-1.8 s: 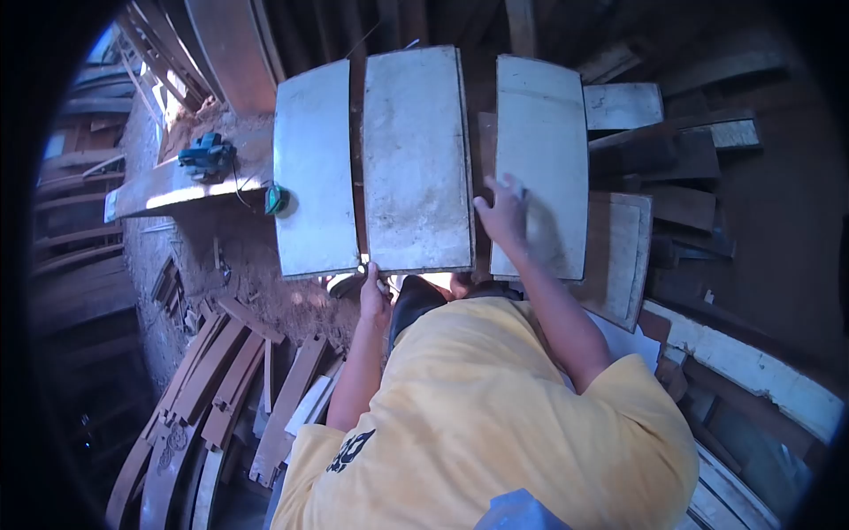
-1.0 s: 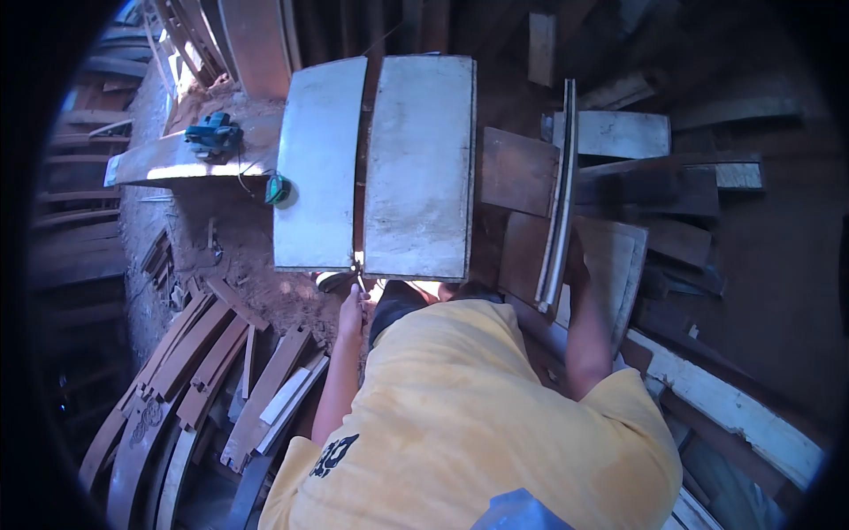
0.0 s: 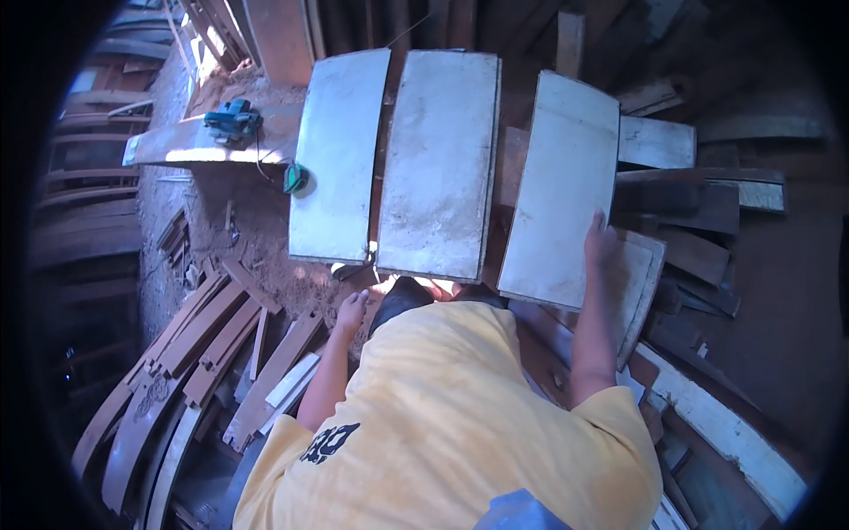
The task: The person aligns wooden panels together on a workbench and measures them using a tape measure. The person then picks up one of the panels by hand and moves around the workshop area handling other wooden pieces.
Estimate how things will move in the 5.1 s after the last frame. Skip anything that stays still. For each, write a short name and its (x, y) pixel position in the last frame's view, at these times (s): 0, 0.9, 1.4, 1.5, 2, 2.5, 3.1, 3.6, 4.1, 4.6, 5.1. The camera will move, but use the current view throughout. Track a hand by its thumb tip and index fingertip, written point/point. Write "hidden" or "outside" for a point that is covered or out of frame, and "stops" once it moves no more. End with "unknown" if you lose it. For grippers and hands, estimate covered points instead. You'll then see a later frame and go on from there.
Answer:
white wooden panel: (564, 189) (537, 177) stops
white wooden panel: (338, 156) (338, 156) (338, 156) (338, 156) (338, 156) (343, 158) (351, 99) outside (553, 32) (539, 34) (539, 34)
white wooden panel with a faint stripe: (655, 143) (655, 143) (655, 143) (655, 143) (655, 143) (655, 143) (655, 143) (655, 143) (655, 143) (655, 143) (636, 121)
green tape measure: (295, 178) (295, 178) (295, 178) (295, 178) (291, 175) (273, 173) (295, 166) (466, 119) (467, 117) (457, 122) (448, 128)
left hand: (365, 292)/(368, 305) (339, 289)/(337, 290) (288, 242)/(288, 237) (287, 224)/(273, 230) (299, 175)/(286, 164) (283, 164)/(272, 174) (285, 146)/(304, 134) (475, 121)/(460, 94) (482, 114)/(467, 96) (469, 122)/(456, 104) (458, 127)/(443, 111)
right hand: (596, 212)/(600, 232) (576, 203)/(592, 219) (453, 224)/(464, 213) (413, 240)/(422, 230) (332, 272)/(348, 284) (329, 235)/(339, 240) (321, 94)/(331, 93) outside outside (680, 151)/(696, 154) (675, 132)/(684, 137)

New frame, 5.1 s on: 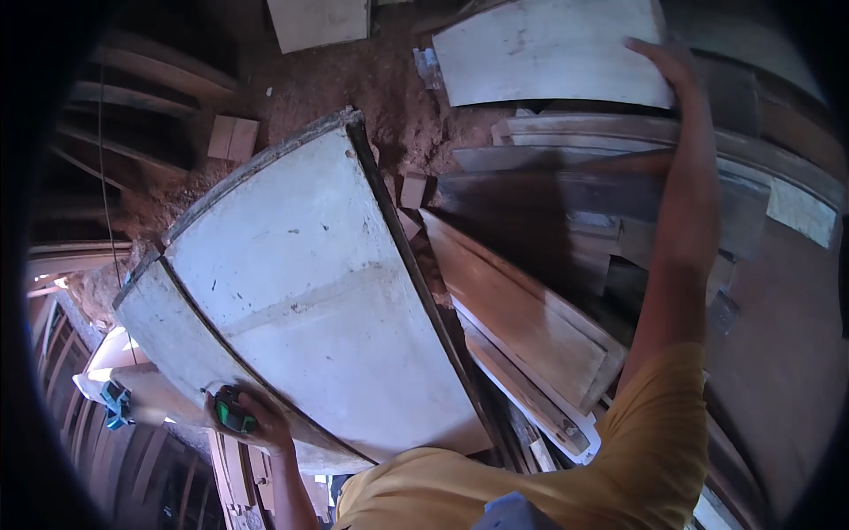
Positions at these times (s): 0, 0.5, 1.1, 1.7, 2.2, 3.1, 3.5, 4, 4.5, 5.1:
wide stained white wooden panel: (192, 364) (192, 364) (192, 364) (192, 364) (192, 364) (192, 364) (192, 364) (192, 364) (192, 364) (266, 401)
white wooden panel with a faint stripe: (550, 53) (479, 5) hidden (222, 453) (208, 445) (202, 383) (190, 397) (187, 423) (202, 398) (209, 372)
green tape measure: (233, 412) (241, 397) (229, 460) (270, 474) (242, 469) (158, 419) stops
left hand: (238, 396)/(209, 397) (243, 400)/(214, 397) (234, 480)/(217, 472) (267, 478)/(264, 476) (244, 481)/(237, 476) (173, 438)/(157, 434) (205, 446)/(216, 427) (203, 451)/(224, 444) (207, 444)/(219, 426) (206, 445)/(219, 432)
right hand: (639, 47)/(656, 49) outside unknown

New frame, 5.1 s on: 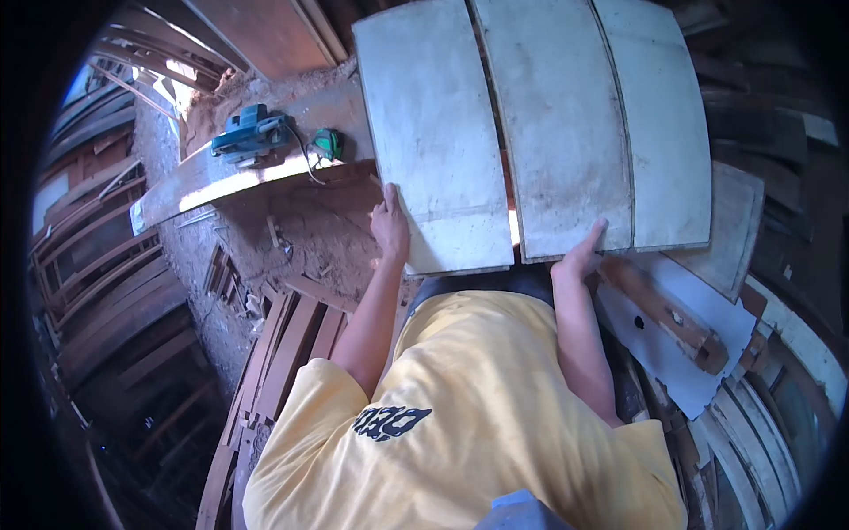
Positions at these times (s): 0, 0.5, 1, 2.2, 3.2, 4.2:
wide stained white wooden panel: (560, 122) (562, 140) (563, 133) (562, 124) stops
left hand: (390, 186)/(394, 205) (405, 192)/(399, 210) (400, 185)/(397, 205) (402, 180)/(398, 195) (360, 196)/(351, 206) (396, 171)/(380, 166)
right hand: (601, 218)/(583, 223) (592, 227)/(584, 237) (583, 240)/(581, 242) (597, 245)/(594, 240) (655, 240)/(670, 257) (647, 240)/(659, 231)

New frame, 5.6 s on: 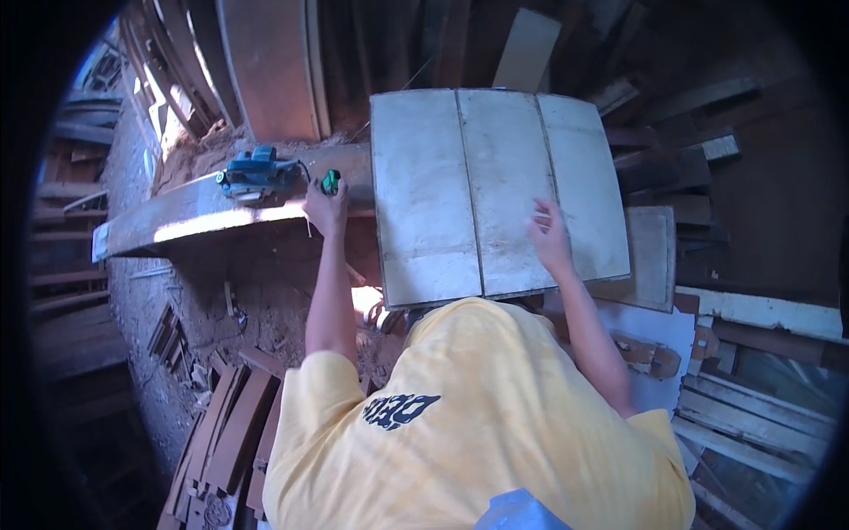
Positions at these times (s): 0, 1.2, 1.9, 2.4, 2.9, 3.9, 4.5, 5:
green tape measure: (329, 183) (494, 223) (502, 248) (482, 251) (491, 231) (622, 217) (632, 219) (632, 222)
left hand: (348, 184)/(325, 183) (484, 245)/(482, 243) (488, 253)/(487, 246) (469, 247)/(471, 248) (377, 231)/(375, 233) (430, 265)/(411, 264) (443, 276)/(419, 275) (446, 278)/(420, 276)
right hand: (527, 222)/(538, 199) (484, 225)/(494, 207) (490, 249)/(495, 239) (474, 253)/(478, 240) (483, 230)/(486, 232) (617, 217)/(616, 213) (628, 218)/(627, 215) (629, 220)/(626, 217)

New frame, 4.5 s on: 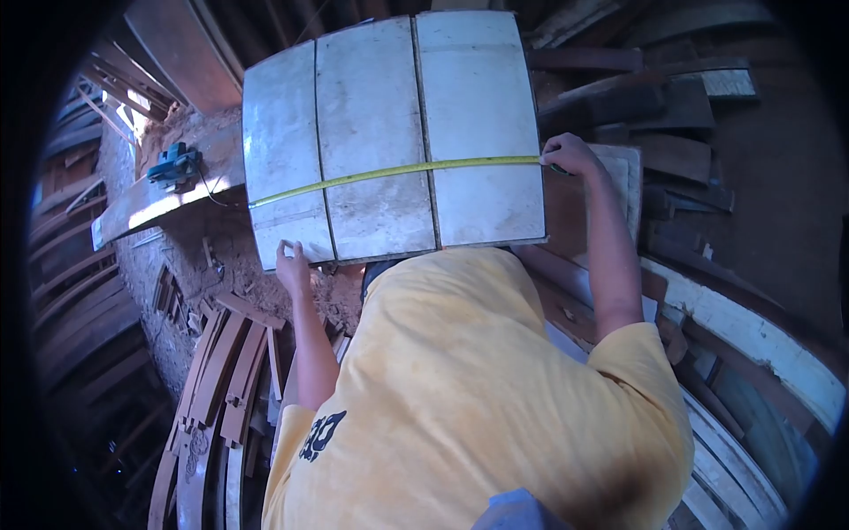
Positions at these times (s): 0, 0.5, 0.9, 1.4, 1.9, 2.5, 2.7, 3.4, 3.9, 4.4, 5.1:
left hand: (297, 242)/(280, 241) (300, 244)/(283, 242) (304, 241)/(294, 244) stops

